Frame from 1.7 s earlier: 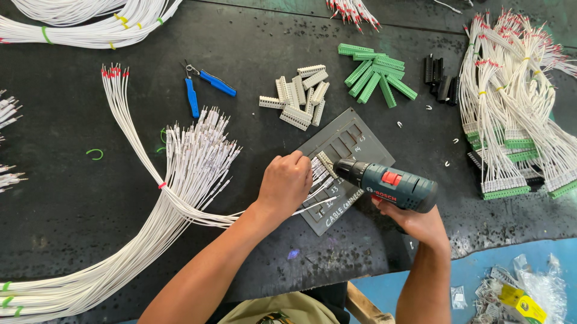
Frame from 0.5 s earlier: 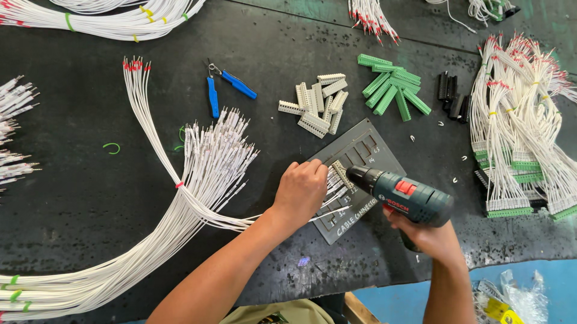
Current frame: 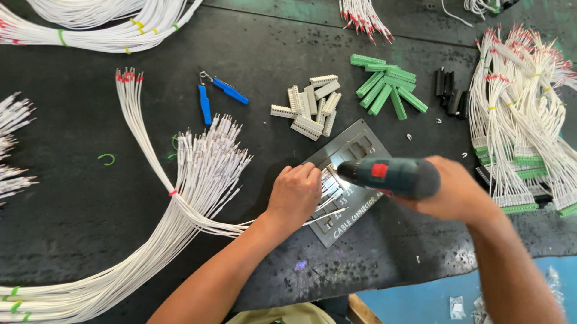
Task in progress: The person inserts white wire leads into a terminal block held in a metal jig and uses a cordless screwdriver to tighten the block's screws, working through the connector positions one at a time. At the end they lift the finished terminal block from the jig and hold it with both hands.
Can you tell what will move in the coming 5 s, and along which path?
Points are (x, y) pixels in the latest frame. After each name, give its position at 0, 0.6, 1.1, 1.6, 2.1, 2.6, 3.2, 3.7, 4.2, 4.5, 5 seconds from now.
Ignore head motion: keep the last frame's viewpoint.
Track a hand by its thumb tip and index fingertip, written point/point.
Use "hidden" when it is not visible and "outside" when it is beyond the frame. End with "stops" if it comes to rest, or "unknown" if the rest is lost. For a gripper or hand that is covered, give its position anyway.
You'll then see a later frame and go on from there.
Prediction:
teal Bosch cordless screwdriver: (393, 176) (376, 165) (390, 189) (392, 190) (394, 192) (394, 194) (394, 196) (411, 208) (391, 186) (383, 183) (395, 211)
white wire bundle with red tie: (194, 216) (191, 215) (194, 211) (192, 214) (190, 213) (188, 214) (192, 215) (195, 216) (193, 218) (194, 218) (199, 205)
left hand: (317, 182)/(315, 185) (319, 184)/(315, 183) (334, 213)/(331, 209) (331, 217)/(327, 217) (323, 203)/(318, 204) (321, 198)/(317, 198) (324, 198)/(322, 199) (326, 200)/(327, 197) (322, 205)/(325, 202) (322, 203)/(324, 200) (315, 182)/(305, 175)
right hand: (390, 198)/(391, 179) (382, 191)/(389, 175) (374, 207)/(377, 195) (375, 208)/(379, 196) (375, 208)/(379, 196) (375, 209)/(380, 197) (375, 211)/(378, 198) (394, 228)/(395, 220) (399, 210)/(410, 196) (399, 203)/(404, 190) (397, 223)/(395, 199)

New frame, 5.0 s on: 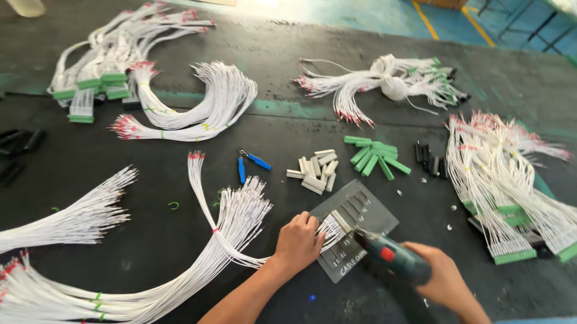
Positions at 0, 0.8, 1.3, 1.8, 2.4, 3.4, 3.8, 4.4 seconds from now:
teal Bosch cordless screwdriver: (397, 258) (405, 241) stops
white wire bundle with red tie: (231, 252) (232, 253) (229, 264) (224, 275) (217, 290) (222, 299) stops
beige terminal block: (341, 221) (359, 220) (368, 302) (343, 271) (317, 238) stops
left hand: (325, 234)/(316, 228) (332, 242)/(324, 239) (342, 309)/(336, 308) unknown
right hand: (402, 272)/(397, 249) (372, 258)/(380, 237) (361, 319)/(362, 308) outside (318, 231)/(310, 233) (328, 236)/(316, 239) stops

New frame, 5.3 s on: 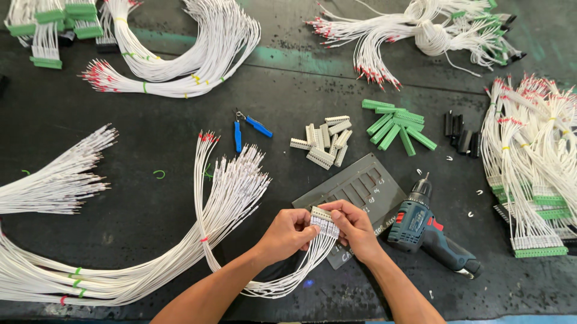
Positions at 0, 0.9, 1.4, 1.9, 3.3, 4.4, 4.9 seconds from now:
left hand: (319, 227)/(311, 234) (319, 228)/(317, 232) (321, 230)/(322, 233) (320, 231)/(322, 233) (322, 233)/(328, 229) stops

